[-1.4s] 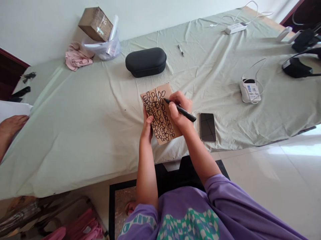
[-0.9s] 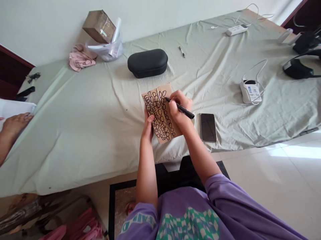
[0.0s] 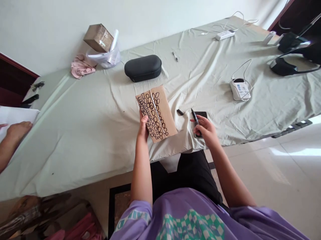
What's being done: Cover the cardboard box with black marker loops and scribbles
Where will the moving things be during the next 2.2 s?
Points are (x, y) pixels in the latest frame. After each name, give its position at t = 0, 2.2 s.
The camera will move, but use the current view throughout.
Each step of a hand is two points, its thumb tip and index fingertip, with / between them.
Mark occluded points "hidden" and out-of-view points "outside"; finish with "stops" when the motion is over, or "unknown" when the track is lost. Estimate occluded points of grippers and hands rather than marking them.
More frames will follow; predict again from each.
black marker: (196, 121) (185, 120)
right hand: (197, 126)/(194, 115) (193, 124)/(204, 118)

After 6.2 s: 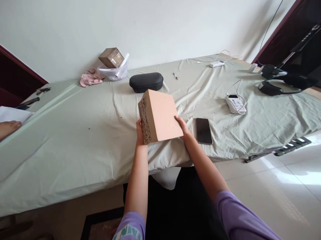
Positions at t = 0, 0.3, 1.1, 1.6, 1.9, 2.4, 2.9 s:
cardboard box with black loops: (160, 117) (163, 112) (162, 123) (161, 119) (161, 116) (160, 113) (159, 115)
left hand: (140, 117)/(147, 113) (145, 124)/(145, 112) (148, 123)/(150, 124) unknown

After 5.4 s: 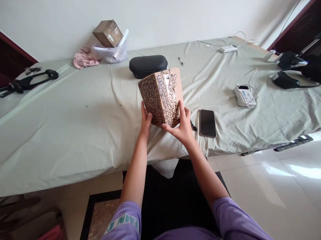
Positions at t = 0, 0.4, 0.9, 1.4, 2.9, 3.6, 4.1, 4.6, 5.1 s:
cardboard box with black loops: (161, 98) (153, 97) (154, 97) (158, 100) (157, 98) stops
black marker: (193, 126) (193, 126) (186, 115) (190, 120) (185, 77) (185, 89) (182, 87) (211, 97) (205, 131)
right hand: (161, 126)/(180, 99) (181, 116)/(186, 102) (185, 114)/(184, 115) (192, 124)/(189, 109) (168, 73)/(169, 82) (169, 82)/(168, 87) (168, 82)/(170, 90) (200, 84)/(200, 92) (203, 134)/(200, 121)

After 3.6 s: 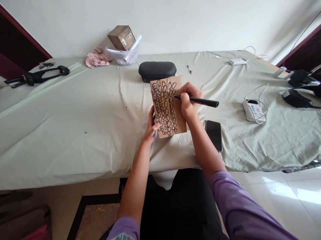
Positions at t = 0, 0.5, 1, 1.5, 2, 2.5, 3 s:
black marker: (197, 101) (194, 99) (226, 113) (211, 144) (196, 137) hidden hidden
right hand: (180, 91)/(178, 96) (178, 91)/(179, 99) (213, 97)/(212, 105) (209, 147)/(206, 133) (198, 144)/(195, 134) (189, 130)/(185, 120) (192, 125)/(191, 119)

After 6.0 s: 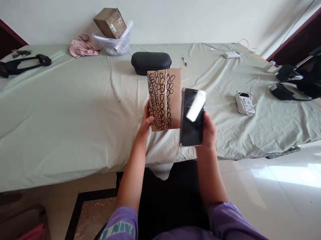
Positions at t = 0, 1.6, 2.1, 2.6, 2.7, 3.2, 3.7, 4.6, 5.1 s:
cardboard box with black loops: (165, 99) (160, 94) (171, 88) (166, 93) (165, 98) (165, 87) (168, 94) (166, 99) (161, 99)
black smartphone: (193, 117) (206, 120) stops
left hand: (153, 116)/(152, 99) (142, 108)/(153, 105) (155, 115)/(148, 100) (149, 114)/(151, 108) (151, 115)/(151, 109) (147, 112)/(153, 111) (155, 115)/(151, 101) (147, 110)/(146, 100) (146, 112)/(145, 99)
right hand: (204, 110)/(196, 115) (179, 97)/(167, 101) (182, 101)/(176, 90) unknown

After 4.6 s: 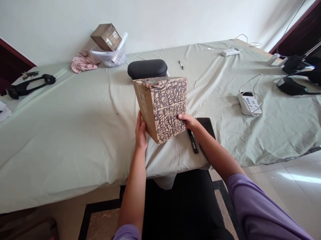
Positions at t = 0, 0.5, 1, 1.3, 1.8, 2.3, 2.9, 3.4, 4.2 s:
cardboard box with black loops: (161, 108) (156, 110) (150, 103) (154, 104) stops
black marker: (193, 141) (193, 141) (193, 141) (192, 141) (191, 141) (190, 141) (187, 135) (191, 134) (188, 131)
black marker cap: hidden hidden hidden hidden hidden (186, 130) (182, 124) (188, 123) (183, 124)
left hand: (143, 122)/(142, 111) (140, 125)/(140, 111) (124, 100)/(131, 97) (126, 92)/(135, 89) (144, 112)/(138, 92) (141, 107)/(141, 95) (139, 107)/(142, 97) (140, 107)/(142, 96) (139, 106)/(141, 93)
right hand: (176, 115)/(169, 109) (169, 132)/(166, 100) (162, 134)/(169, 96) (153, 131)/(174, 99) (169, 119)/(179, 103) (188, 137)/(190, 138) (184, 129)/(185, 132) (188, 128)/(186, 131) (184, 130)/(183, 129)

